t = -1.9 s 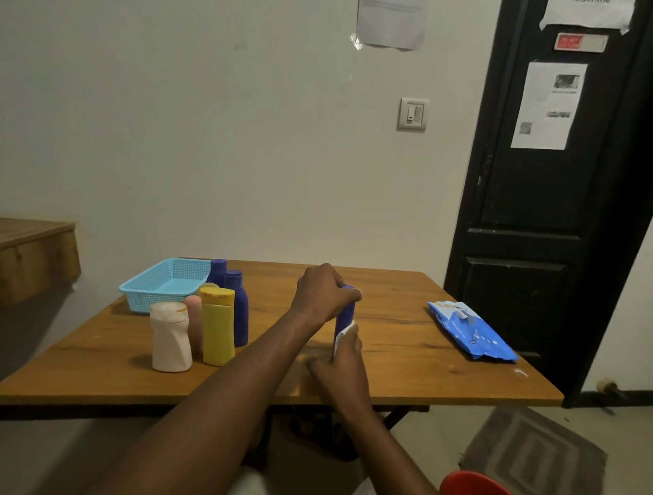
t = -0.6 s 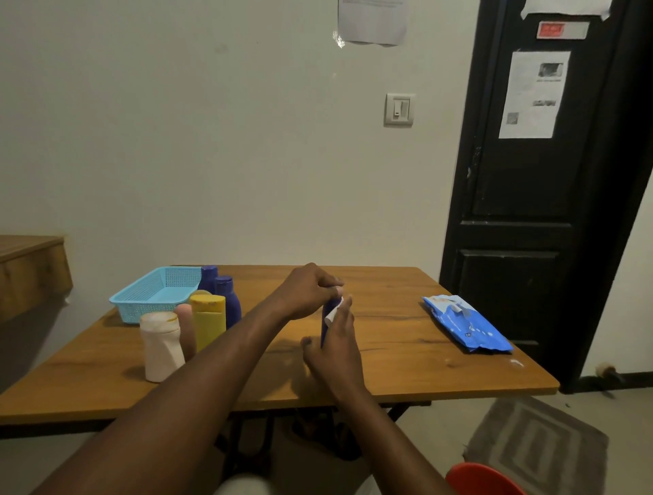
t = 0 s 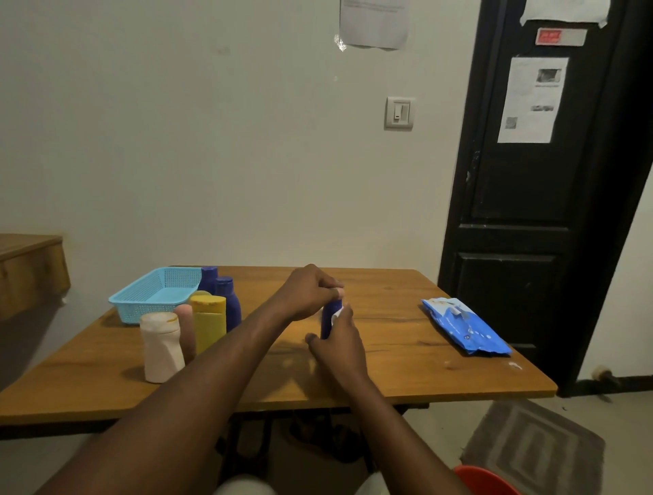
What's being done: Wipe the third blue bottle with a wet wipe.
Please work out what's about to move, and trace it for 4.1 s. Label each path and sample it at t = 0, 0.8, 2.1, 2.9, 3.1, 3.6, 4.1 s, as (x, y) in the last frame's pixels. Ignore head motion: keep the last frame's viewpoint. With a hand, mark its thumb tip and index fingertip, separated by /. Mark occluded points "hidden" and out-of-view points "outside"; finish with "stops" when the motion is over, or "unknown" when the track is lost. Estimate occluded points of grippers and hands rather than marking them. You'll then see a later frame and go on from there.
white wet wipe: (337, 315) (338, 331) (336, 335) (317, 352) (323, 341) (316, 345) (344, 339)
right hand: (305, 336)/(344, 299) (301, 350)/(329, 322) (300, 351)/(327, 327) (289, 376)/(334, 336) (283, 365)/(338, 320) (276, 377)/(331, 331) (312, 356)/(329, 333)

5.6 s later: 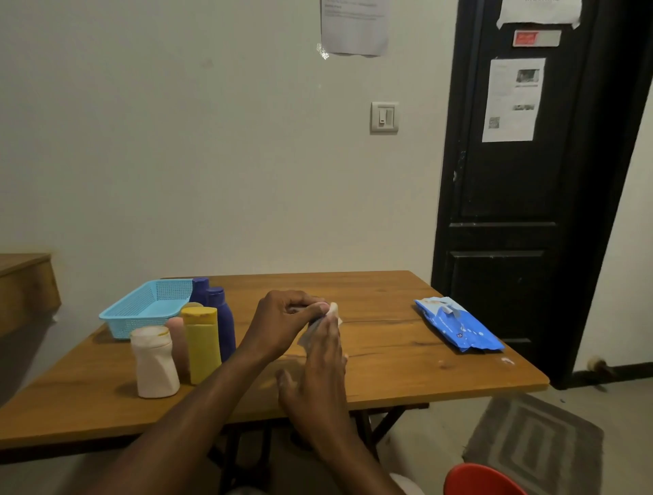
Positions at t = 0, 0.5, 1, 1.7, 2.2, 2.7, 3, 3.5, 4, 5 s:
slim blue bottle: hidden (319, 343) (319, 342) (316, 347) (316, 347) (318, 344) (318, 343) (312, 332) (324, 328) (320, 332)
white wet wipe: (321, 322) (328, 354) (332, 316) (309, 305) (316, 305) (335, 333) (334, 358) (322, 356) (309, 372) (310, 372)
left hand: (323, 306)/(327, 301) (323, 308)/(325, 300) (329, 321)/(299, 274) (318, 324)/(300, 279) (319, 323)/(309, 279) (329, 315)/(324, 292) (331, 315)/(323, 302) (326, 303)/(306, 304) (336, 305)/(318, 301) (333, 306)/(315, 300)
right hand: (281, 365)/(331, 310) (296, 372)/(318, 343) (334, 331)/(332, 295) (318, 316)/(307, 291) (316, 310)/(310, 292) (326, 345)/(323, 326) (325, 369)/(324, 351) (298, 382)/(311, 357) (313, 346)/(315, 337) (312, 359)/(325, 355)

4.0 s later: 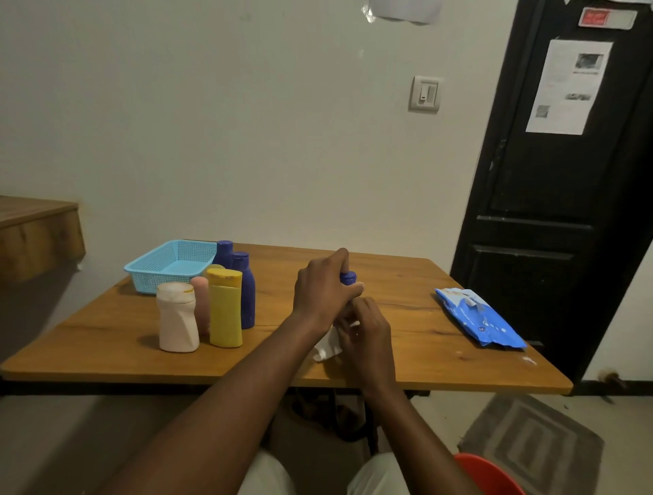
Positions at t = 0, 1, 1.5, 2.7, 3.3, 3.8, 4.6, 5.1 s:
slim blue bottle: (347, 304) (342, 308) (343, 308) (345, 304) (341, 309) (344, 313) (339, 305) (288, 248)
white wet wipe: (329, 346) (328, 346) (326, 343) (329, 340) (338, 347) (350, 336) (333, 345) (297, 288)
left hand: (361, 283)/(344, 276) (359, 283)/(341, 275) (360, 283)/(342, 275) (362, 283)/(342, 276) (364, 283)/(341, 276) (366, 284)/(345, 277) (354, 287)/(342, 274) (299, 221)/(297, 211)
right hand: (334, 321)/(337, 312) (332, 333)/(346, 331) (337, 332)/(338, 332) (337, 329)/(335, 324) (345, 345)/(343, 343) (350, 324)/(349, 324) (341, 335)/(341, 322) (305, 278)/(305, 252)

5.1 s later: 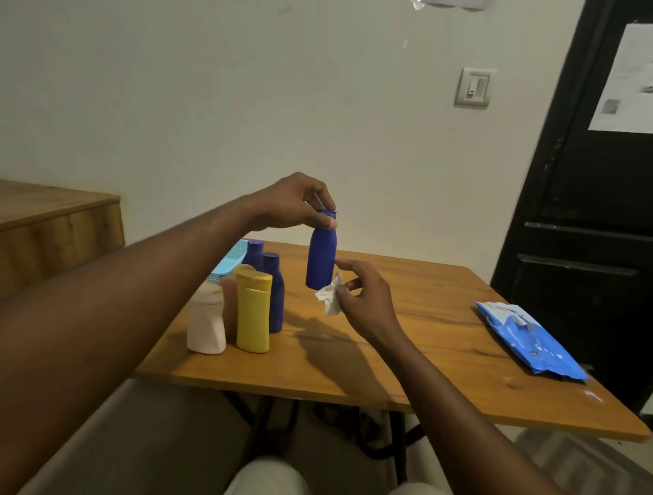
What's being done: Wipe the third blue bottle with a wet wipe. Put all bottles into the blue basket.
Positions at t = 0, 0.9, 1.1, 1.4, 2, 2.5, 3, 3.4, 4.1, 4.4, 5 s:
slim blue bottle: (321, 252) (289, 283) (289, 283) (290, 282) (290, 275) stops
white wet wipe: (330, 296) (297, 321) (297, 322) (297, 321) (377, 309) (400, 341) (390, 338) stops
blue bottle: (253, 255) (253, 255) (253, 255) (253, 255) (253, 255) (253, 255) (253, 255) (253, 255) (253, 255) (246, 257) (204, 208)
left hand: (334, 223)/(333, 213) (291, 260)/(290, 249) (292, 260)/(291, 249) (295, 257)/(292, 248) (371, 297)/(384, 263) (398, 335)/(397, 324) (337, 278)/(333, 273) (247, 234)/(248, 228) (248, 248)/(246, 234) (247, 242)/(249, 232) (217, 205)/(220, 192)
right hand: (337, 285)/(338, 256) (304, 306)/(298, 283) (305, 309)/(298, 285) (309, 307)/(300, 284) (387, 294)/(385, 283) (404, 321)/(396, 319) (336, 267)/(333, 267) (285, 232)/(272, 223) (250, 240)/(247, 238) (250, 242)/(250, 237) (210, 187)/(216, 187)

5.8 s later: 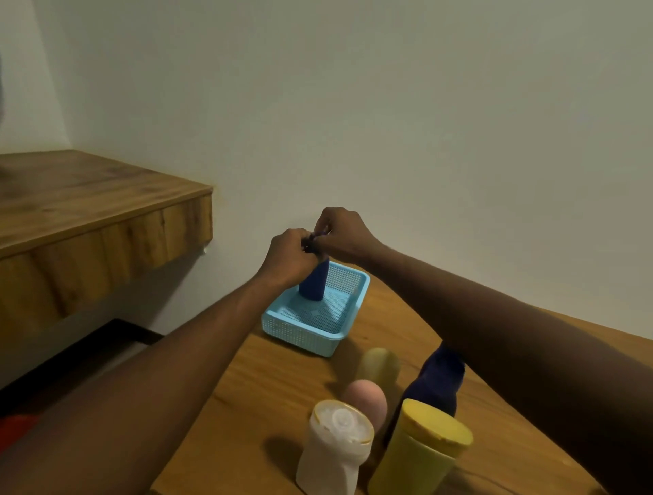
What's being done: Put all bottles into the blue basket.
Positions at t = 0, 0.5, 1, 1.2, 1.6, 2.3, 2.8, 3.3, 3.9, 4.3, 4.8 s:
slim blue bottle: (446, 370) (446, 370) (446, 370) (446, 370) (455, 375) (351, 256) (343, 275) (350, 290) stops
blue bottle: (315, 272) (317, 268) (354, 291) stops
wide blue bottle: (430, 395) (430, 395) (430, 395) (430, 395) (430, 395) (430, 395) (430, 395) (430, 395) (428, 402) (440, 401) (387, 263)
left hand: (322, 254)/(319, 246) (323, 263)/(312, 248) (408, 292)/(398, 271) (441, 329)/(435, 306) (450, 339)/(446, 341) (355, 270)/(342, 251) (339, 280)/(333, 271) (373, 269)/(370, 261) (441, 354)/(446, 356) (450, 333)/(452, 334) (378, 240)/(376, 219)
right hand: (319, 241)/(320, 237) (322, 246)/(318, 228) (408, 265)/(402, 269) (452, 311)/(441, 305) (458, 342)/(446, 326) (354, 230)/(354, 222) (348, 251)/(345, 240) (378, 253)/(373, 251) (449, 378)/(441, 348) (453, 353)/(451, 336) (394, 206)/(397, 211)

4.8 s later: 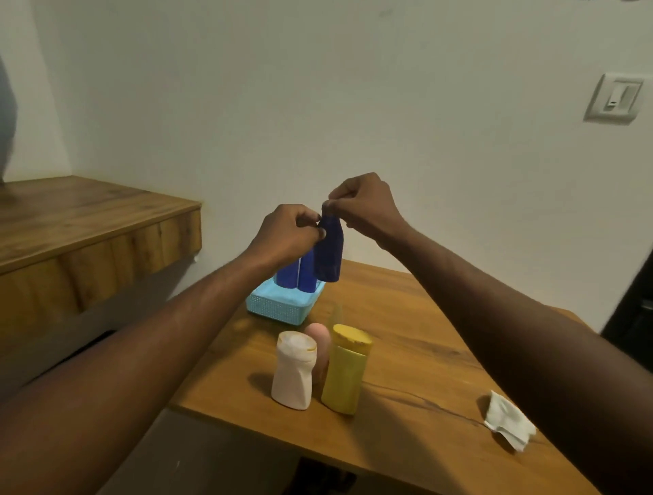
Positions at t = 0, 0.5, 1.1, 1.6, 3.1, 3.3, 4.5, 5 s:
wide blue bottle: (328, 245) (281, 263) (281, 264) (282, 253) stops
pale yellow tube: (336, 317) (336, 317) (336, 317) (336, 317) (297, 273) (298, 273) (300, 263) (300, 263)
yellow bottle: (346, 369) (346, 369) (346, 369) (346, 369) (346, 369) (346, 369) (344, 369) (352, 356)
left hand: (320, 229)/(319, 216) (280, 269)/(268, 250) (278, 274)/(267, 254) (304, 269)/(306, 263) (291, 282)/(288, 280) (292, 283)/(288, 281) (344, 311)/(347, 304) (345, 298)/(344, 301)
right hand: (327, 206)/(330, 209) (281, 235)/(287, 238) (282, 235)/(282, 237) (306, 264)/(311, 266) (305, 258)/(298, 257) (307, 259)/(300, 256) (343, 327)/(344, 316) (351, 318)/(350, 303)

